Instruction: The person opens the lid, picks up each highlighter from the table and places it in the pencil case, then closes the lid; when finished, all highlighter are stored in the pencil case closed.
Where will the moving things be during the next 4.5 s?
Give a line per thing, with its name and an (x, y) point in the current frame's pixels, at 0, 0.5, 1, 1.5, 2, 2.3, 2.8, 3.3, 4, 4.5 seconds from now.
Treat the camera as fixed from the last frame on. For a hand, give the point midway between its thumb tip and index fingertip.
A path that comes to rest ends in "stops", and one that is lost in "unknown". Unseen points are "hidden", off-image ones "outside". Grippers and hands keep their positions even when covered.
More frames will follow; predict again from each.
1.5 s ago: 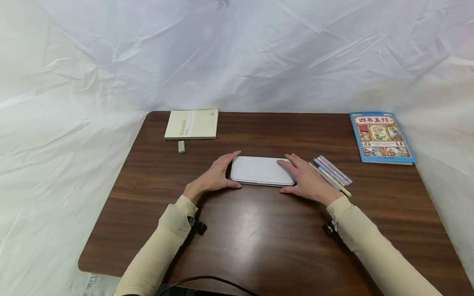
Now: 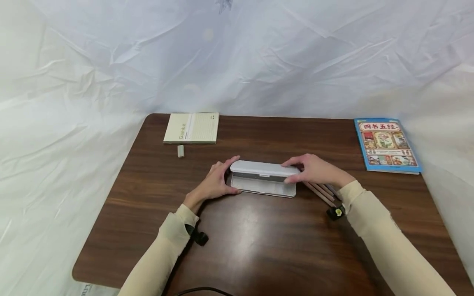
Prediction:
white pencil case: (264, 178) (264, 170) (265, 166) stops
right hand: (286, 175) (292, 151) (290, 153) (289, 175) unknown

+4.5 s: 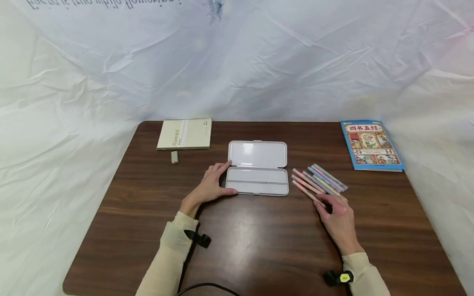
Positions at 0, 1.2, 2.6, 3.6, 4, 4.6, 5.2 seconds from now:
peach highlighter: (309, 193) (291, 185) (246, 185) stops
right hand: (321, 201) (303, 190) (256, 187) (255, 188) (255, 188) (263, 184) (295, 183)

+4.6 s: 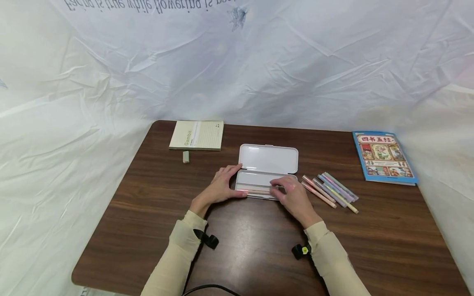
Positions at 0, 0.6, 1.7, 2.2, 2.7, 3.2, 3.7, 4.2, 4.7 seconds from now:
peach highlighter: (318, 195) (318, 195) (318, 195) (318, 194) (318, 195) (318, 194) (314, 189) (302, 186) (283, 184)
right hand: (272, 188) (305, 189) (328, 198) (327, 198) (327, 198) (327, 198) (322, 194) (311, 190) (291, 187)

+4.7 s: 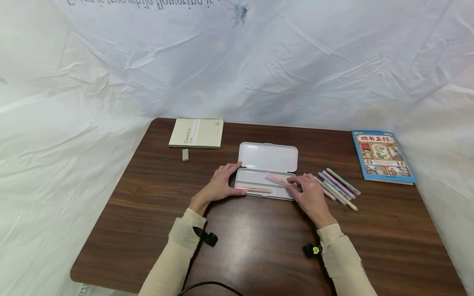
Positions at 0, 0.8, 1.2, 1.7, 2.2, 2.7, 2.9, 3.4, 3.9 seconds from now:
peach highlighter: (282, 182) (263, 185) (258, 186) stops
right hand: (290, 185) (267, 186) (264, 186) (263, 187) (263, 187) (269, 185) (278, 183) (308, 187) (332, 195)

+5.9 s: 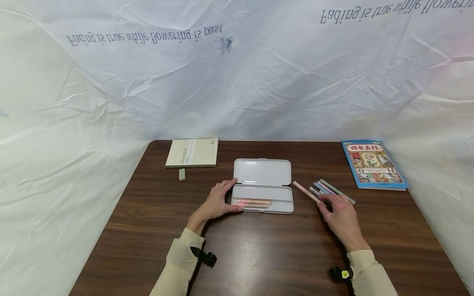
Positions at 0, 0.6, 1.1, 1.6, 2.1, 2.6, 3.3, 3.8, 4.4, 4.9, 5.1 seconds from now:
pink highlighter: (310, 194) (290, 193) (268, 194) (255, 198) stops
right hand: (322, 203) (301, 199) (280, 198) (266, 201) (263, 204) (263, 205) (262, 204) (276, 199) (320, 196) (335, 202) (336, 203)

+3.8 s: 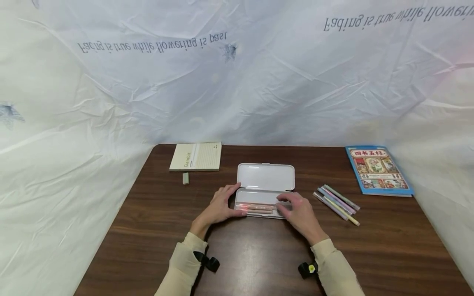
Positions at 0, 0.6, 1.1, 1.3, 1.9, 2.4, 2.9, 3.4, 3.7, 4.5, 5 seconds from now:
grey highlighter: (330, 206) (330, 206) (330, 206) (330, 206) (330, 206) (329, 206) (329, 206) (322, 202) (312, 199) (285, 196) (261, 196)
right hand: (280, 204) (324, 202) (339, 207) (340, 209) (339, 212) (338, 213) (338, 213) (331, 208) (322, 205) (292, 199) (271, 198)

